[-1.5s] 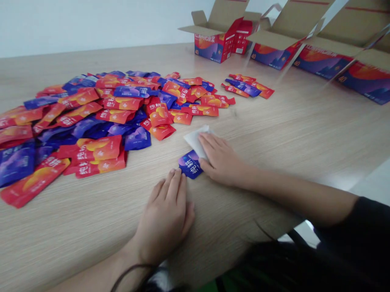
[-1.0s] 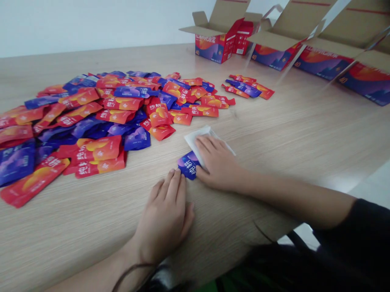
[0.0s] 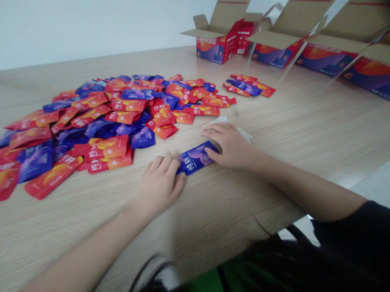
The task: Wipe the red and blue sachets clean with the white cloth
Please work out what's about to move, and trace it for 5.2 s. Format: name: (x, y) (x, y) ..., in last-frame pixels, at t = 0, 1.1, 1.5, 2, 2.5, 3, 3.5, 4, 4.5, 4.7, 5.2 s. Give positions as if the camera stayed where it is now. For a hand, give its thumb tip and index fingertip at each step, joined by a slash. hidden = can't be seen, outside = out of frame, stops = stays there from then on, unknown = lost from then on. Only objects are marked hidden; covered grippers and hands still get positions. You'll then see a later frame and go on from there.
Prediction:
left hand: (184, 173)/(180, 170) (191, 184)/(198, 164) (191, 184)/(197, 162) (196, 186)/(197, 162) (199, 189)/(196, 163) (197, 190)/(196, 162) (198, 190)/(196, 162) (197, 190)/(196, 162) (193, 187)/(192, 161) (190, 187)/(187, 164) (188, 187)/(188, 166)
right hand: (207, 150)/(202, 136) (192, 183)/(190, 151) (193, 183)/(190, 150) (193, 182)/(191, 150) (214, 147)/(207, 152) (218, 154)/(213, 159) (216, 158)/(212, 156) (214, 165)/(203, 153) (216, 166)/(203, 152) (214, 165)/(203, 153) (220, 142)/(215, 128)

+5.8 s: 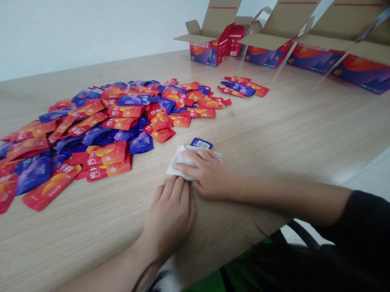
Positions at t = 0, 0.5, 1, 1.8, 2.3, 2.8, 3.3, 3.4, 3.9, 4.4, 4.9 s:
white cloth: (188, 161) (194, 144) (183, 162) (184, 161) (195, 150) (188, 159) (188, 158) (199, 144) (196, 146) (188, 154) (185, 157)
blue sachet: (200, 146) (190, 163) (201, 147) (204, 146) (189, 166) (208, 148) (188, 171) (192, 164) (190, 166) (186, 169) (209, 147)
right hand: (194, 170)/(178, 157) (195, 166)/(184, 150) (190, 178)/(178, 158) (191, 179)/(180, 159) (193, 173)/(188, 151) (192, 176)/(184, 155) (193, 176)/(185, 153) (196, 167)/(192, 144) (194, 169)/(190, 147) (192, 174)/(185, 151) (188, 177)/(182, 156)

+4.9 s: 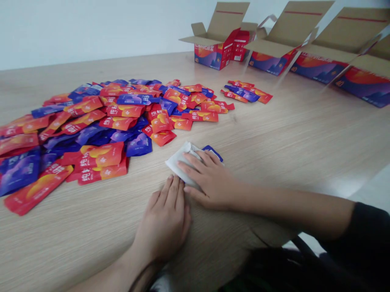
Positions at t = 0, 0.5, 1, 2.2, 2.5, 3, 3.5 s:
white cloth: (185, 162) (186, 162) (189, 159) (204, 143) (186, 163) (197, 151) (207, 139)
blue sachet: (211, 153) (207, 150) (186, 175) (196, 165) (208, 147) (192, 170) (197, 164)
right hand: (188, 185)/(182, 161) (188, 184)/(183, 160) (188, 183)/(184, 157) (198, 169)/(197, 144) (190, 186)/(183, 159) (194, 178)/(190, 152) (207, 160)/(202, 141)

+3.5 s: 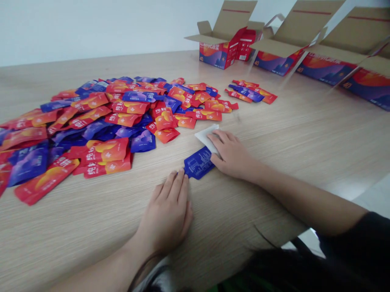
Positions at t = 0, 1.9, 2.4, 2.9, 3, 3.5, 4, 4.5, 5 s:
white cloth: (210, 138) (226, 142) (226, 142) (226, 142) (226, 142) (219, 140) (206, 147) (193, 154) (186, 168)
blue sachet: (200, 162) (267, 90) (263, 89) stops
red sachet: (196, 87) (196, 87) (189, 83) (194, 31) (190, 64) (192, 183) (193, 180) (191, 179) (191, 186)
right hand: (209, 159)/(204, 140) (243, 89)/(244, 85) (192, 93)/(192, 88) (215, 62)/(207, 41) (210, 86)/(192, 64) (216, 157)/(202, 142) unknown

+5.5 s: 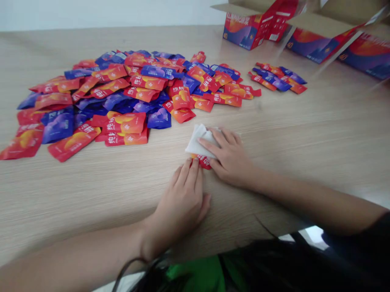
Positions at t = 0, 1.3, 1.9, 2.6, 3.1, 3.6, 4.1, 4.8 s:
white cloth: (206, 142) (207, 143) (225, 129) (213, 139) (203, 153) (217, 137) (205, 153) (206, 152)
red sachet: (204, 161) (201, 161) (212, 153) (204, 157) (221, 138) (206, 156) (223, 140) (224, 139)
right hand: (211, 154)/(202, 137) (210, 157)/(202, 139) (226, 143)/(217, 126) (209, 157)/(204, 137) (207, 164)/(196, 145) (213, 157)/(205, 139) (208, 164)/(198, 145) (208, 163)/(197, 146)

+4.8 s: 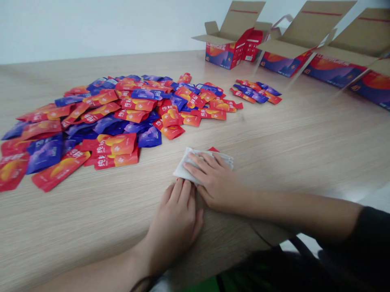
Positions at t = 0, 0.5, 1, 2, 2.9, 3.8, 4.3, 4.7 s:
white cloth: (197, 165) (207, 148) (195, 166) (195, 164) (202, 155) (207, 145) (196, 157) (223, 135)
red sachet: (213, 151) (199, 169) (213, 151) (212, 151) (191, 174) (198, 168) (191, 177) (205, 163)
right hand: (199, 175)/(188, 159) (201, 169)/(193, 153) (200, 176)/(189, 159) (196, 180)/(190, 158) (199, 178)/(195, 153) (201, 175)/(199, 149) (201, 177)/(192, 154) (218, 150)/(209, 140)

